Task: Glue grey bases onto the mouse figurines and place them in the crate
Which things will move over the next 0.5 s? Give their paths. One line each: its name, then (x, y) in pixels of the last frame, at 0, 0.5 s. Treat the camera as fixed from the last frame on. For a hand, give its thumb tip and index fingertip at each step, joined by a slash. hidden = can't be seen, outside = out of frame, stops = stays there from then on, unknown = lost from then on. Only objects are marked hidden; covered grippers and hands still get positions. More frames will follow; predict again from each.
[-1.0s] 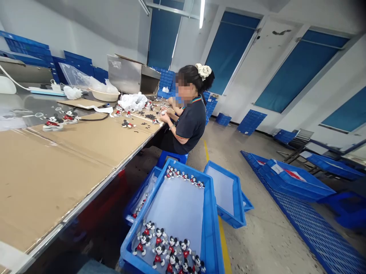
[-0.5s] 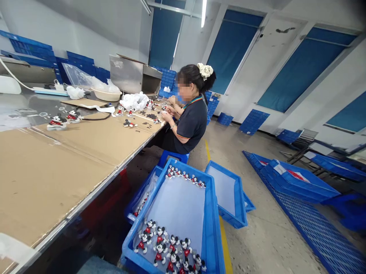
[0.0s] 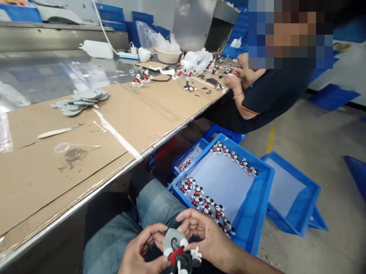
mouse figurine with grey base: (178, 254) (178, 231)
left hand: (174, 254)/(167, 229) (177, 246)/(171, 221)
right hand: (179, 255)/(177, 221) (179, 242)/(178, 216)

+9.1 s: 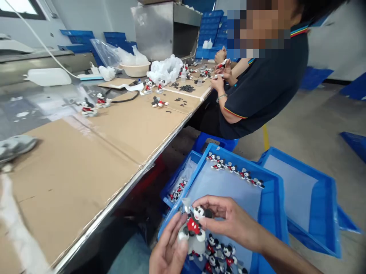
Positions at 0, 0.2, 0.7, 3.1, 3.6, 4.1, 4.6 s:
mouse figurine with grey base: (194, 226) (182, 257) outside hidden hidden hidden hidden
left hand: (181, 236)/(179, 215) outside/(172, 243) unknown
right hand: (197, 217)/(191, 209) (183, 236)/(177, 220) outside unknown

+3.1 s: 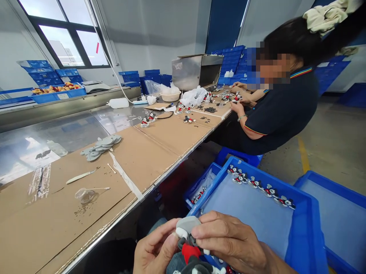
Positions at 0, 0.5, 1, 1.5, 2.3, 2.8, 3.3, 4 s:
mouse figurine with grey base: (190, 250) (185, 254) (181, 260) (172, 249) (180, 218) (177, 213) (177, 191) (172, 197)
right hand: (207, 248)/(195, 242) (209, 256)/(195, 252) (207, 266)/(193, 265) outside/(184, 245) (195, 235)/(186, 220) (194, 225)/(183, 214) (190, 202)/(179, 190) (173, 198)/(172, 176)

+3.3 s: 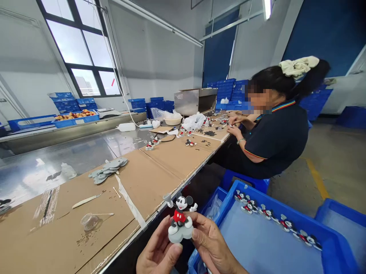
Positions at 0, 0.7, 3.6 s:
mouse figurine with grey base: (180, 218) (176, 224) (166, 254)
left hand: (180, 240)/(168, 220) (180, 242)/(165, 216) (170, 261)/(165, 259)
right hand: (193, 230)/(182, 217) (177, 224)/(176, 202) outside/(181, 239)

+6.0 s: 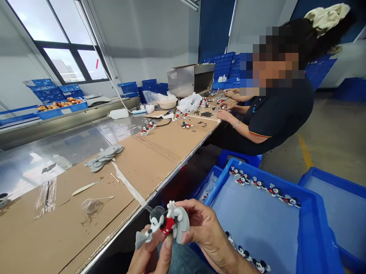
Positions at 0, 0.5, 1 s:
mouse figurine with grey base: (167, 225) (178, 196) (189, 204)
right hand: (178, 243)/(175, 206) (184, 208)/(185, 193) (201, 205)/(199, 186)

